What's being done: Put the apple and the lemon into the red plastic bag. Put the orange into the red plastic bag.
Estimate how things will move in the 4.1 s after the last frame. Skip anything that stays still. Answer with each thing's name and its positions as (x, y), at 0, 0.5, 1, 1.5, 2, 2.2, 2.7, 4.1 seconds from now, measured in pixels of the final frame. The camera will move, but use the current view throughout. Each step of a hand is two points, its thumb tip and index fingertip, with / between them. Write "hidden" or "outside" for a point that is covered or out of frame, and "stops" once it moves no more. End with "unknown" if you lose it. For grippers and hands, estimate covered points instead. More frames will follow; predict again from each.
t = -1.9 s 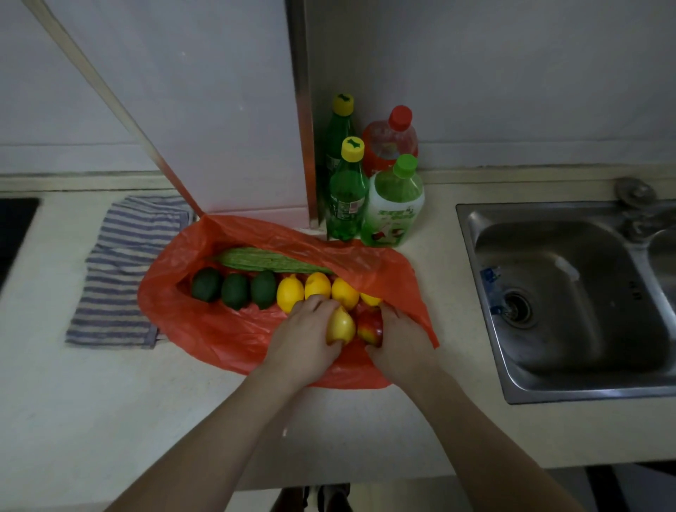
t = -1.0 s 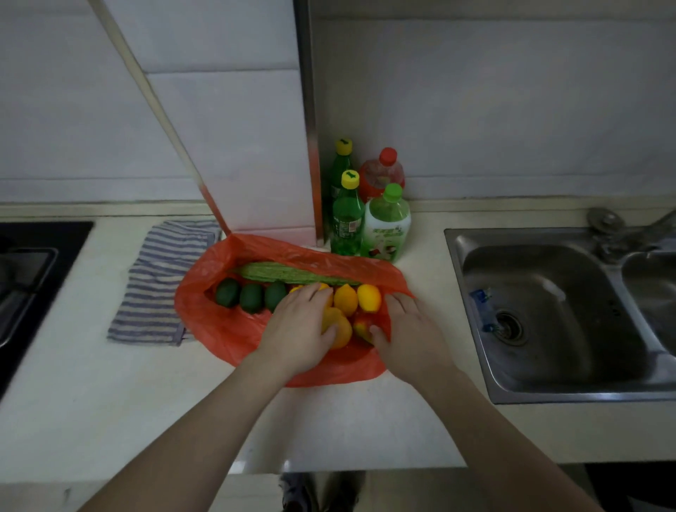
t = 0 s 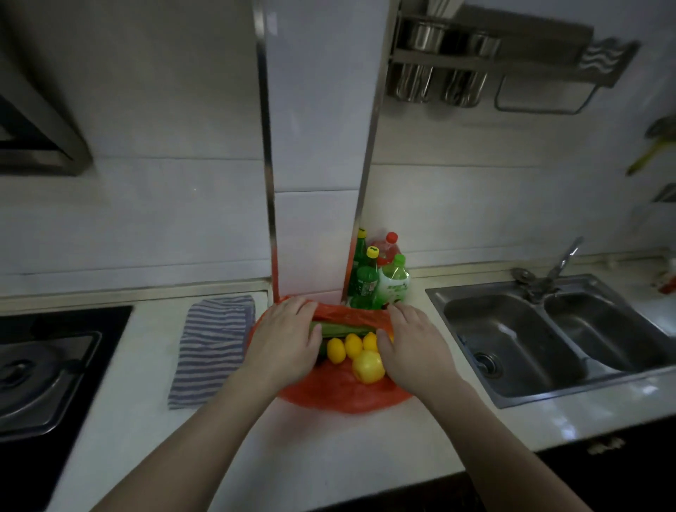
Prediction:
left hand: (319, 323)/(314, 305) (295, 336)/(289, 309) (235, 435)/(228, 401) outside outside outside unknown
right hand: (379, 326)/(389, 303) (384, 337)/(393, 305) (340, 405)/(348, 363) outside/(54, 453) outside outside outside outside

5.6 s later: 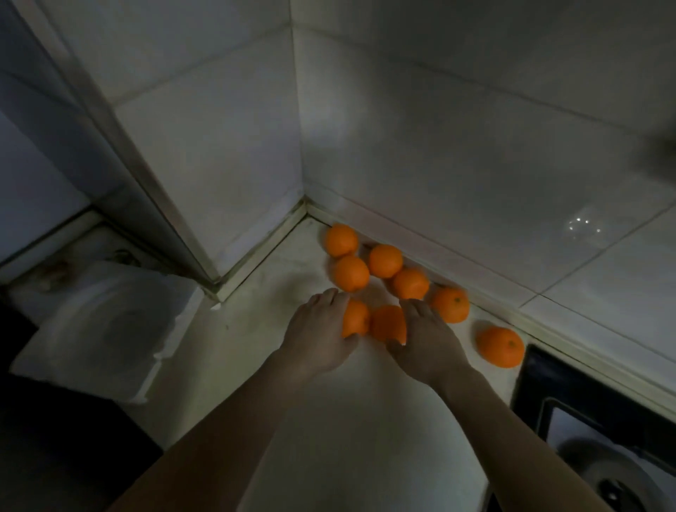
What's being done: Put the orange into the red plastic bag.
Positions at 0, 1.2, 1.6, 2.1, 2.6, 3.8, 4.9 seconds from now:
orange: (354, 318) (340, 324) (327, 391) outside outside hidden hidden
orange: (389, 324) (396, 333) (399, 407) outside outside hidden hidden
left hand: (361, 334)/(352, 293) (343, 352)/(341, 302) (318, 450)/(319, 386) outside outside unknown
right hand: (386, 338)/(402, 295) (388, 363)/(403, 309) (376, 468)/(412, 393) outside unknown

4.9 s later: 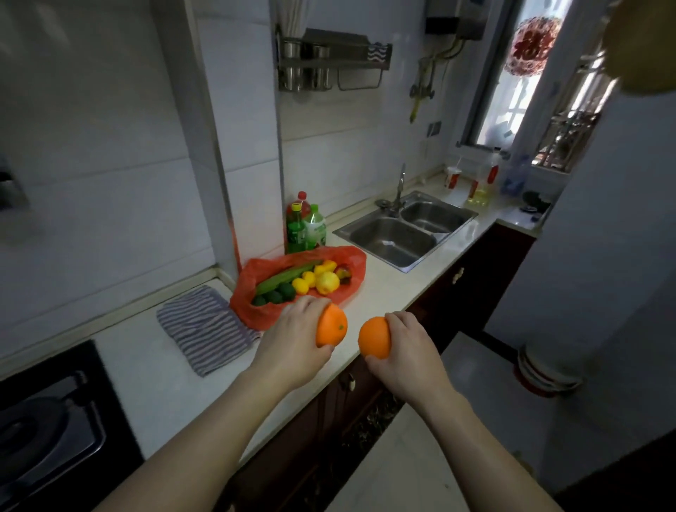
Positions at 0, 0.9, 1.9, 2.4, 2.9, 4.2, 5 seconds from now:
orange: (330, 324) (283, 277) (298, 298) (296, 301) stops
orange: (376, 338) (313, 275) (315, 289) stops
left hand: (334, 343)/(330, 295) (289, 282)/(278, 259) (302, 295)/(290, 284) (301, 300)/(290, 287) (300, 301)/(288, 285) (303, 266)/(284, 254) (304, 270)/(283, 257)
right hand: (367, 351)/(384, 311) (314, 281)/(315, 269) (320, 292)/(312, 281) (318, 295)/(310, 285) (317, 298)/(308, 284) (321, 259)/(312, 247) (332, 257)/(327, 240)

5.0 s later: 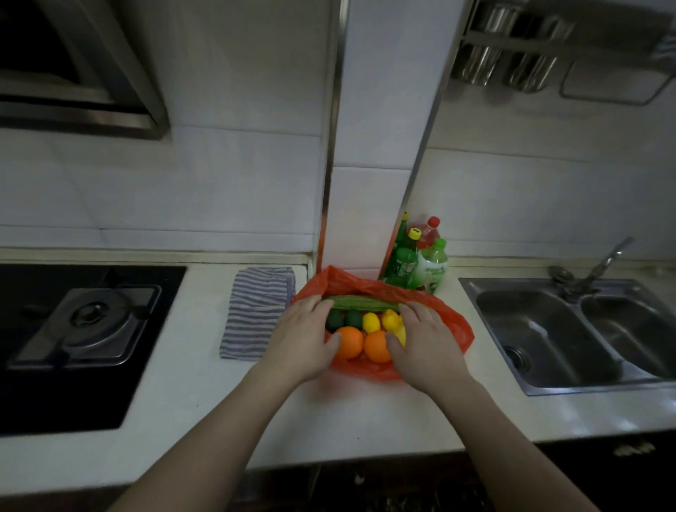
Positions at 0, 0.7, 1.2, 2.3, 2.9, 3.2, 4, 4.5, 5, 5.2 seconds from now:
left hand: (342, 329)/(331, 295) (312, 378)/(296, 340) (74, 409)/(64, 354) outside outside outside outside outside outside outside
right hand: (389, 332)/(402, 304) (399, 368)/(410, 328) (199, 388)/(228, 343) outside outside outside outside outside outside outside

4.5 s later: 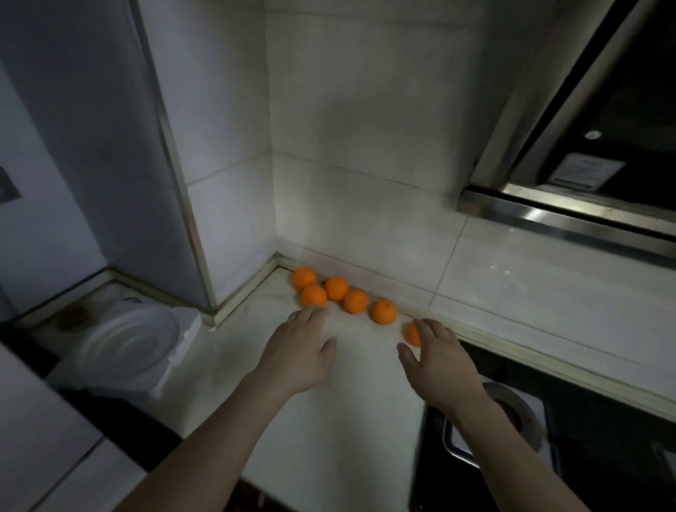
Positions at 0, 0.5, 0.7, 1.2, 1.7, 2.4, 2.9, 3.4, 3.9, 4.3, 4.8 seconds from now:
orange: (383, 311) (383, 311) (383, 311) (388, 312) (385, 305) (359, 316) (390, 379) outside outside outside outside
orange: (415, 334) (415, 334) (415, 334) (416, 332) (418, 324) (422, 348) (495, 436) outside outside outside hidden
left hand: (336, 333)/(328, 299) (368, 313)/(367, 294) (381, 305)/(382, 284) (388, 320)/(393, 299) (383, 312)/(388, 291) (353, 332)/(361, 293) (383, 410)/(396, 352) outside outside outside outside
right hand: (399, 343)/(413, 324) (404, 323)/(420, 308) (406, 317)/(419, 304) (406, 329)/(416, 313) (405, 324)/(422, 305) (400, 358)/(435, 318) (468, 458)/(529, 403) outside unknown

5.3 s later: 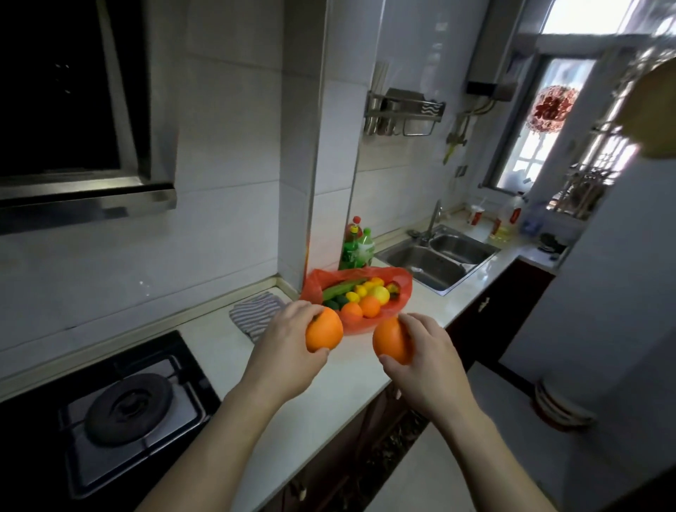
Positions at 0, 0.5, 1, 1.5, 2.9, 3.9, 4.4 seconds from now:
orange: (323, 329) (343, 273) (341, 262) (353, 269) (325, 312) (330, 310) (334, 303)
orange: (393, 340) (388, 282) (373, 264) (373, 261) (338, 301) (343, 305) (347, 302)
left hand: (329, 347)/(326, 305) (346, 286)/(342, 261) (343, 273)/(337, 253) (354, 276)/(344, 263) (330, 315)/(319, 306) (330, 317)/(323, 301) (338, 301)/(327, 286)
right hand: (382, 356)/(397, 312) (382, 293)/(389, 271) (368, 274)/(372, 254) (371, 268)/(366, 254) (337, 309)/(331, 296) (343, 311)/(335, 297) (350, 301)/(344, 283)

